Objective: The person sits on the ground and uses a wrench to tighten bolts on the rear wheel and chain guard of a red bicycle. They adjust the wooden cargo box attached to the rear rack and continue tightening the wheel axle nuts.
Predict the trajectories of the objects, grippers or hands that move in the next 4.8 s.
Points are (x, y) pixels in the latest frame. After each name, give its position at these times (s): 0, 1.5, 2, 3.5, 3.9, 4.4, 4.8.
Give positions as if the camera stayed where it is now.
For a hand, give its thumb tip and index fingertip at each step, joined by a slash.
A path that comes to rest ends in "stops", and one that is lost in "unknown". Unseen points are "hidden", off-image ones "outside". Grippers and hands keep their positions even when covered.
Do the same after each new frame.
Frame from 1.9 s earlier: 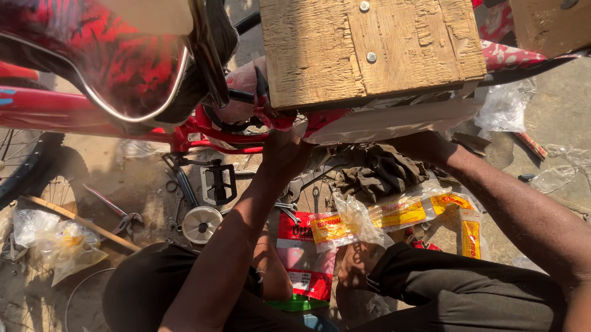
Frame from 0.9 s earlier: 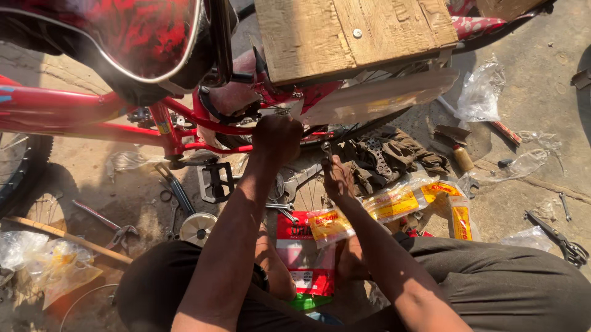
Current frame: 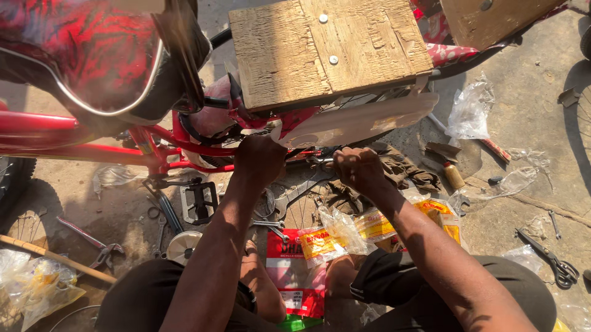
long steel ring spanner: (334, 160) (328, 164) (336, 160) (333, 154) (336, 153) (350, 150) (350, 150)
left hand: (277, 159)/(276, 155) (278, 152)/(279, 142) (273, 161)/(272, 157) (276, 161)/(273, 157) (275, 156)/(274, 151) (282, 156)/(280, 151) (289, 164)/(283, 154)
right hand: (330, 161)/(342, 162) (319, 163)/(325, 165) (321, 164)/(339, 162) (327, 157)/(335, 152) (329, 153)/(335, 149) (444, 66)/(436, 50) (433, 39)/(441, 23)

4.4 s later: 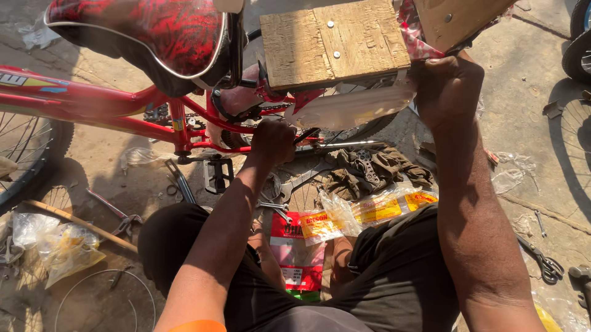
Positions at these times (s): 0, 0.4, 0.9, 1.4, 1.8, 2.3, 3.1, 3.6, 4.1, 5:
red bicycle with wooden rear rack: (226, 109) (226, 110) (228, 93) (235, 81) (234, 85) (226, 93) (240, 91) (237, 90) (231, 94) (222, 99)
left hand: (288, 144)/(287, 139) (294, 150)/(289, 140) (263, 161)/(247, 167) (248, 148)/(237, 152) (246, 144)/(240, 147) (283, 160)/(277, 164) (278, 161)/(263, 147) (283, 161)/(273, 161) (274, 163)/(263, 150) (218, 116)/(239, 118)
right hand: (432, 64)/(426, 50) (422, 40)/(429, 26) (420, 30)/outside (425, 26)/outside (424, 32)/(429, 11) (424, 29)/(429, 6) (431, 31)/(430, 24) (433, 31)/(428, 36) (422, 33)/(423, 31) (409, 38)/(415, 34)

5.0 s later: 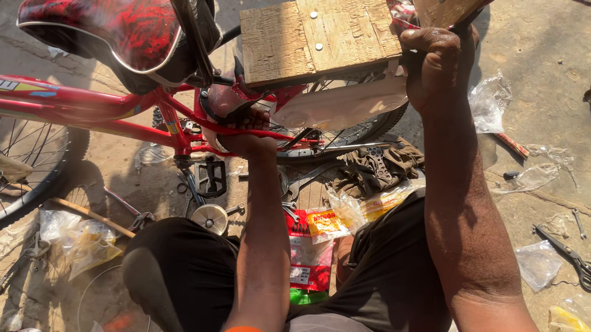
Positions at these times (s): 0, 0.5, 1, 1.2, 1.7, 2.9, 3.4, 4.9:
red bicycle with wooden rear rack: (220, 109) (212, 102) (220, 106) (224, 107) (219, 100) (225, 103) (245, 95) (229, 92)
long steel ring spanner: (353, 147) (353, 147) (353, 147) (353, 147) (353, 147) (343, 139) (286, 165) (311, 158)
flat perforated metal multi-spanner: (379, 167) (379, 167) (379, 167) (379, 167) (379, 167) (379, 167) (379, 167) (375, 151)
left hand: (222, 123)/(242, 125) (226, 120)/(242, 119) (241, 129)/(248, 130) (298, 113)/(286, 106) (322, 76)/(280, 30) (297, 52)/(275, 28) (298, 46)/(280, 31) (296, 49)/(275, 36)
right hand: (409, 41)/(416, 36) (406, 50)/(412, 49) (414, 45)/(425, 28) (412, 48)/(417, 36) (411, 105)/(419, 111) (330, 136)/(333, 132) (255, 189)/(256, 187) (367, 157)/(372, 152)

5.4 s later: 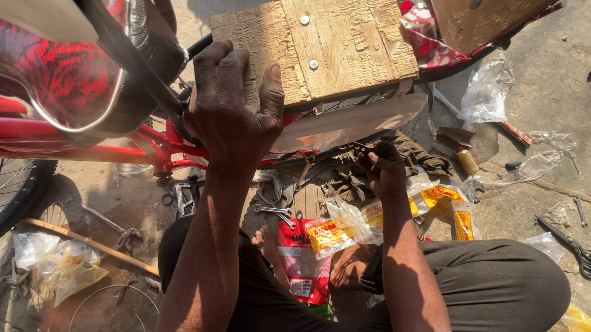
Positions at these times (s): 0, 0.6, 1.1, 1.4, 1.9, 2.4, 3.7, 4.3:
red bicycle with wooden rear rack: (189, 124) (189, 116) (183, 115) (185, 116) (186, 122) (183, 132) (181, 143) (175, 126)
flat perforated metal multi-spanner: (368, 150) (323, 159) (337, 155) hidden hidden hidden (343, 152) hidden
left hand: (273, 67)/(245, 52) (269, 68)/(242, 52) (268, 71)/(242, 55) (267, 72)/(242, 54) (264, 73)/(240, 57) (266, 68)/(240, 54) (270, 71)/(241, 56) (253, 60)/(222, 37)
right hand: (372, 155)/(376, 143) (329, 159)/(330, 152) (339, 158)/(340, 152) (341, 159)/(340, 151) (347, 138)/(349, 135) (336, 145)/(339, 136) (351, 139)/(354, 131) (379, 113)/(365, 111)

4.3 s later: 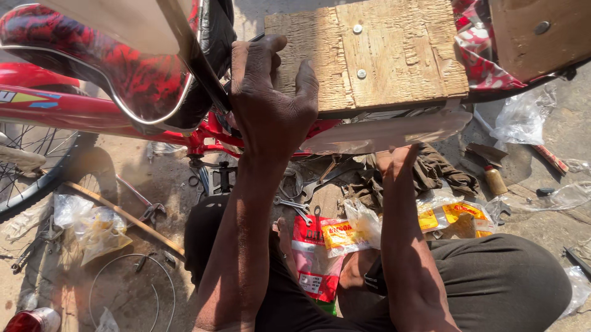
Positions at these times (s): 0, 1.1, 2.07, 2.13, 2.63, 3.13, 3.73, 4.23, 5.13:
red bicycle with wooden rear rack: (226, 120) (225, 143) (219, 138) (219, 139) (228, 128) (234, 138) (237, 126) (238, 116) (236, 120)
long steel ring spanner: (328, 170) (328, 170) (328, 170) (328, 170) (339, 170) (281, 185) (276, 216) stops
flat perforated metal multi-spanner: hidden (330, 157) (390, 171) (372, 183) (371, 184) (371, 184) (371, 184) (380, 176) (360, 168)
left hand: (308, 64)/(284, 41) (309, 61)/(285, 45) (307, 60)/(284, 48) (307, 60)/(283, 49) (306, 62)/(288, 53) (308, 68)/(291, 60) (311, 69)/(294, 63) stops
right hand: (411, 126)/(396, 123) (331, 158)/(336, 146) (384, 177)/(393, 172) (361, 186)/(374, 177) (345, 175)/(346, 172) (291, 187)/(288, 179) (361, 180)/(375, 168) (382, 178)/(388, 178) (382, 163)/(373, 171)

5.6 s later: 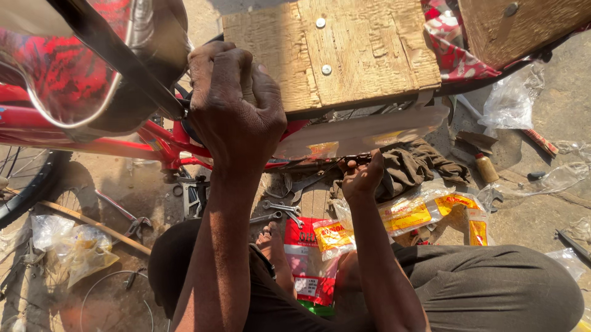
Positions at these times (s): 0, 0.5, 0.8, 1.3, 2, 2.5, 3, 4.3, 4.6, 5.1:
red bicycle with wooden rear rack: (192, 131) (188, 121) (188, 137) (179, 146) (182, 146) (177, 146) (178, 145) (176, 144) (171, 146) (171, 150)
flat perforated metal multi-spanner: (353, 161) (331, 156) (325, 163) (314, 175) (344, 163) (399, 143) (401, 139) (327, 166) (321, 163) (319, 171)
left hand: (255, 68)/(248, 62) (248, 73)/(250, 56) (252, 76)/(250, 61) (246, 76)/(243, 64) (252, 76)/(248, 66) (249, 75)/(242, 63) stops
right hand: (378, 152)/(365, 149) (372, 132)/(355, 128) (347, 120)/(315, 123) (342, 121)/(320, 114) (349, 146)/(348, 144) (399, 128)/(411, 121) (400, 127)/(412, 123) (326, 153)/(325, 149) (325, 152)/(325, 152) (321, 153)/(320, 148)

